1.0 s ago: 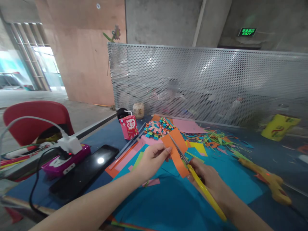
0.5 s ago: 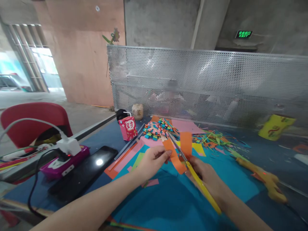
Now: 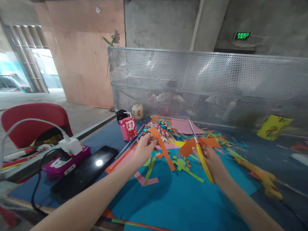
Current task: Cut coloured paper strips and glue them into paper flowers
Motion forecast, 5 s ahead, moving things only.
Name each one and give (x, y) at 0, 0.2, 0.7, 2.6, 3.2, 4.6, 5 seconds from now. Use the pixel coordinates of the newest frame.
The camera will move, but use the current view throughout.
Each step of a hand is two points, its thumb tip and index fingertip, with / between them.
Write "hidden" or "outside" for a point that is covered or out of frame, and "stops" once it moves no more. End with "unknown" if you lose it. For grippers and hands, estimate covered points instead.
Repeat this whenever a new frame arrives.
yellow-handled scissors: (200, 151) (202, 149) (195, 157) (194, 165) (195, 166) stops
long orange paper strip: (163, 148) (162, 153) (179, 159) (164, 137) (153, 129) stops
wide orange paper piece: (198, 144) (207, 145) hidden hidden hidden hidden hidden
left hand: (158, 139)/(159, 139) (161, 142)/(160, 140) (175, 163)/(181, 159) (165, 141)/(166, 146) (160, 136)/(162, 141) (161, 137)/(162, 142) (162, 139)/(165, 143)
right hand: (191, 150)/(197, 151) (193, 144)/(196, 150) (183, 160)/(192, 153) (186, 165)/(190, 161) (185, 167)/(191, 166) (186, 170)/(197, 170) (186, 169)/(195, 170)

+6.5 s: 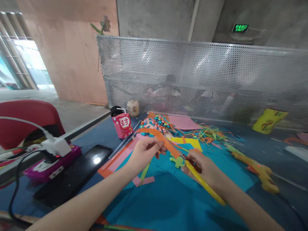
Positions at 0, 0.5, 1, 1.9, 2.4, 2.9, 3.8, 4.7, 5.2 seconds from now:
yellow-handled scissors: (190, 166) (190, 167) (190, 167) (189, 167) (189, 166) (196, 154) (208, 136) (203, 137) (201, 142)
long orange paper strip: (160, 137) (161, 138) (162, 139) (164, 141) (167, 144) (164, 143) (167, 145) (174, 133) (170, 133)
left hand: (164, 142)/(165, 150) (166, 144)/(167, 152) (167, 147)/(168, 155) (171, 151)/(172, 159) (174, 155)/(174, 163) (168, 149)/(169, 154) (170, 154)/(168, 156) (163, 152)/(165, 149) (154, 136)/(155, 133)

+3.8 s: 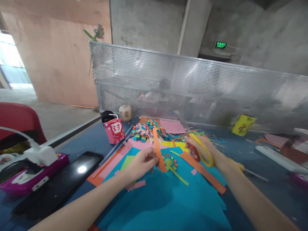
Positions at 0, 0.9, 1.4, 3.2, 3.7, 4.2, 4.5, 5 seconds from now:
yellow-handled scissors: (193, 140) (190, 141) (188, 146) (180, 157) (179, 159) (177, 162) stops
long orange paper strip: (158, 150) (164, 138) (161, 138) (156, 139) (170, 131) (170, 132) (173, 135) (170, 148)
left hand: (161, 158)/(159, 160) (154, 156)/(156, 153) (146, 141)/(147, 138) (150, 143)/(151, 139) (151, 144)/(152, 142) (155, 148)/(157, 152) (155, 147)/(157, 152) (153, 146)/(154, 148)
right hand: (186, 137)/(187, 145) (176, 143)/(181, 141) (174, 144)/(180, 144) (169, 158)/(172, 159) (168, 162)/(171, 159) (167, 164)/(171, 164) (167, 162)/(172, 163) (166, 165)/(176, 167)

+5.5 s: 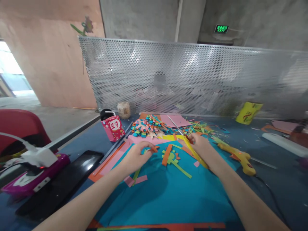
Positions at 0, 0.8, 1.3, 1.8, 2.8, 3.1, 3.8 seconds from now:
yellow-handled scissors: (187, 141) (183, 143) (174, 155) (174, 156) (177, 159) stops
long orange paper strip: (167, 155) (169, 156) (158, 153) (155, 152) (135, 133) stops
short orange paper piece: (152, 148) (152, 161) (152, 169) stops
left hand: (153, 150)/(157, 152) (165, 160)/(169, 156) (150, 138)/(150, 136) (164, 154)/(163, 152) (145, 136)/(144, 135) stops
right hand: (180, 141)/(188, 144) (176, 146)/(183, 146) (163, 162)/(167, 153) (164, 165)/(168, 155) (166, 164)/(171, 161) unknown

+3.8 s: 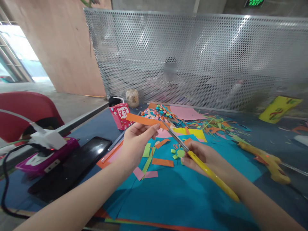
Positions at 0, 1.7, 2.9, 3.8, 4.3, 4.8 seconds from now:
long orange paper strip: (147, 121) (138, 112) (151, 116) (154, 116) (154, 117) (149, 113)
left hand: (158, 126)/(156, 126) (148, 117)/(146, 118) (156, 123)/(153, 124) (153, 120)/(155, 125) (153, 120)/(153, 126) (149, 118)/(150, 122)

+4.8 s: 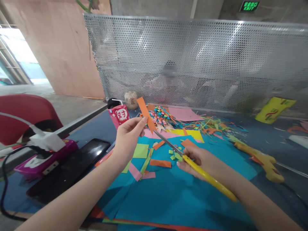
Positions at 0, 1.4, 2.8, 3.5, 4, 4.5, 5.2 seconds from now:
yellow-handled scissors: (189, 160) (194, 150) (195, 151) (196, 147) (208, 151) (229, 153) (229, 153)
long orange paper strip: (146, 115) (159, 128) (166, 128) (161, 128) (170, 139) (192, 128) (197, 132)
green paper flower: (177, 155) (177, 155) (177, 155) (177, 155) (177, 155) (177, 155) (167, 120)
left hand: (146, 120)/(148, 123) (157, 127)/(156, 134) (158, 131)/(159, 135) (157, 130)/(158, 136) (167, 141)/(166, 143) (181, 145)/(174, 145) (171, 117)/(163, 113)
right hand: (176, 167)/(187, 164) (179, 150)/(188, 152) (179, 151)/(190, 152) (182, 145)/(194, 151) (202, 139)/(206, 135) (199, 126)/(198, 129) (199, 127)/(198, 131)

